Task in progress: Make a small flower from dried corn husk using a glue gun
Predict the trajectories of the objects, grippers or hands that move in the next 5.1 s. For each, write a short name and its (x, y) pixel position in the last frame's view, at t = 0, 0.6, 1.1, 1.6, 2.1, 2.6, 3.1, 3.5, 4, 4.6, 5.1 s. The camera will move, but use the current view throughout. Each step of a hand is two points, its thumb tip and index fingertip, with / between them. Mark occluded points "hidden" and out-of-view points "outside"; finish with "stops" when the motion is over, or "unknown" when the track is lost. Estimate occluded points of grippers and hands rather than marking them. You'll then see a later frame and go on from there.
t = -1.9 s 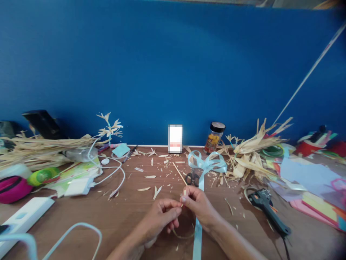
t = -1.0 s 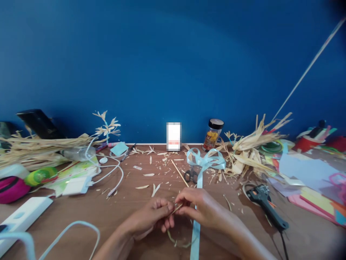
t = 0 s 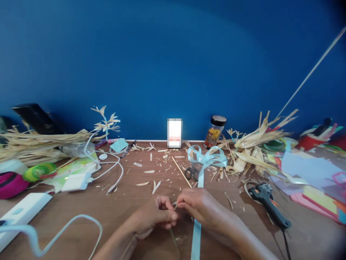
thin corn husk strip: (174, 211) (177, 204) (179, 207) (177, 206) (174, 199) (176, 199) (175, 198) (176, 198) (175, 198) (175, 195) (178, 197)
left hand: (179, 217)/(173, 216) (180, 210)/(180, 214) (180, 216)/(176, 216) (179, 213)/(177, 214) (176, 203)/(171, 203) (179, 201)/(179, 195) (177, 199)/(179, 195) (177, 198)/(179, 198) (175, 196)/(177, 193) (177, 198)/(173, 184) (179, 201)/(180, 199)
right hand: (181, 205)/(178, 211) (184, 198)/(183, 201) (188, 200)/(186, 205) (184, 194)/(184, 202) (181, 192)/(183, 200) (180, 191)/(179, 199) (177, 193)/(178, 204) stops

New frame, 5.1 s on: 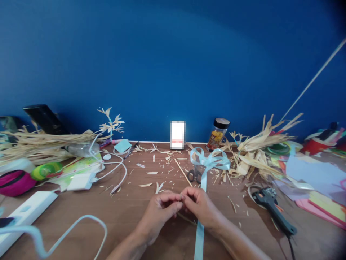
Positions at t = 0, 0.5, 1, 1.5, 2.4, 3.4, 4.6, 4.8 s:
left hand: (182, 203)/(183, 201) (177, 197)/(182, 199) (178, 198)/(179, 203) (181, 201)/(179, 205) (176, 197)/(174, 196) (180, 199)/(177, 200) (178, 196)/(178, 190) (178, 196)/(178, 192)
right hand: (180, 197)/(181, 204) (183, 195)/(183, 200) (181, 195)/(179, 198) (185, 199)/(182, 200) (183, 197)/(180, 200) (182, 193)/(180, 203) (186, 188)/(183, 197) (186, 188)/(181, 195)

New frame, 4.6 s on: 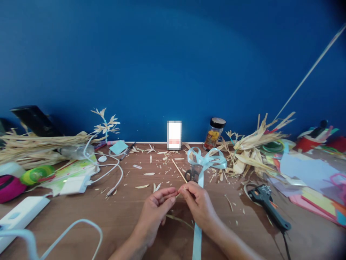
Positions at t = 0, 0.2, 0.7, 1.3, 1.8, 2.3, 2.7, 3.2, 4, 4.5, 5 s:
thin corn husk strip: (176, 197) (177, 197) (177, 197) (177, 198) (177, 197) (178, 196) (177, 195) (172, 208) (176, 196) (170, 208) (170, 213)
left hand: (175, 197)/(175, 190) (175, 196)/(175, 193) (175, 197)/(175, 195) (176, 197)/(178, 206) (174, 195)/(178, 201) (176, 197)/(177, 205) (176, 197)/(176, 199) (173, 194)/(173, 196) (177, 198)/(179, 196) (175, 198)/(176, 201) (179, 202)/(181, 206)
right hand: (183, 189)/(181, 197) (183, 189)/(178, 195) (183, 189)/(179, 195) (184, 190)/(180, 198) (186, 184)/(183, 192) (184, 188)/(179, 185) (183, 186)/(182, 189) (175, 196)/(176, 197) (177, 196)/(175, 201) (179, 193)/(174, 191) (179, 191)/(180, 200)

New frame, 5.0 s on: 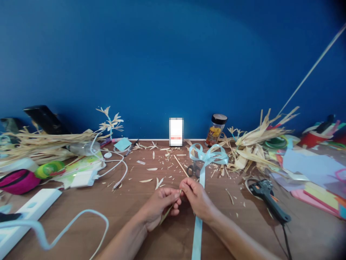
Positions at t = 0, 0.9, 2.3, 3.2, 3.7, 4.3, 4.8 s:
thin corn husk strip: (172, 204) (177, 208) (178, 203) (185, 190) (184, 188) (184, 189) (180, 188)
left hand: (181, 194)/(182, 198) (185, 190)/(185, 194) (188, 190)/(188, 195) (188, 191)/(189, 197) (184, 188)/(184, 193) (184, 189)/(184, 192) (181, 188)/(181, 191)
right hand: (181, 184)/(182, 192) (190, 174)/(184, 180) (187, 184)/(184, 185) (186, 186)/(186, 188) (186, 182)/(187, 186) (186, 183)/(187, 188) (203, 165)/(198, 165)

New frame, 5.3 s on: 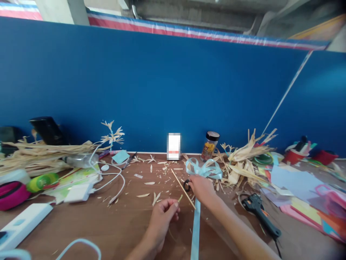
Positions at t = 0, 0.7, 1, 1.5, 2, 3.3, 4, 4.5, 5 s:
thin corn husk strip: (179, 201) (179, 201) (180, 200) (178, 199) (175, 195) (165, 191) (168, 193) (166, 193) (161, 192)
black-handled scissors: (189, 183) (197, 179) (194, 177) (195, 175) (181, 190) (178, 206) (179, 206) (181, 205) (184, 200)
left hand: (178, 202)/(179, 206) (180, 202)/(179, 206) (179, 202)/(179, 207) (178, 201)/(179, 203) (177, 198)/(179, 198) (165, 192)/(166, 194) (167, 195)/(167, 200) (166, 192)/(167, 196) (161, 188)/(163, 180)
right hand: (190, 183)/(190, 184) (195, 178)/(198, 186) (197, 178)/(194, 176) (201, 180)/(198, 171) (185, 200)/(179, 190) (180, 221)/(174, 210) (181, 219)/(179, 217) (181, 216)/(180, 211) (192, 212)/(187, 197)

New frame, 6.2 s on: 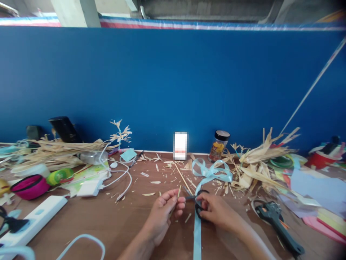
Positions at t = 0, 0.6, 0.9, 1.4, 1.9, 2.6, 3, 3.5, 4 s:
thin corn husk strip: (176, 199) (178, 212) (173, 209) (180, 218) (188, 218) (192, 219) (189, 215) (190, 216) (188, 214)
left hand: (178, 197)/(179, 191) (180, 200)/(179, 194) (177, 197)/(177, 192) (186, 206)/(181, 205) (194, 222)/(187, 215) (193, 218)/(190, 229) (193, 224)/(186, 226) (191, 218)/(188, 223) (194, 226)/(193, 230)
right hand: (204, 214)/(199, 206) (205, 213)/(202, 210) (207, 215)/(203, 210) (188, 203)/(181, 200) (190, 208)/(194, 212) (191, 214)/(194, 210) (191, 215)/(198, 220) (194, 211)/(198, 219) (193, 203)/(197, 217)

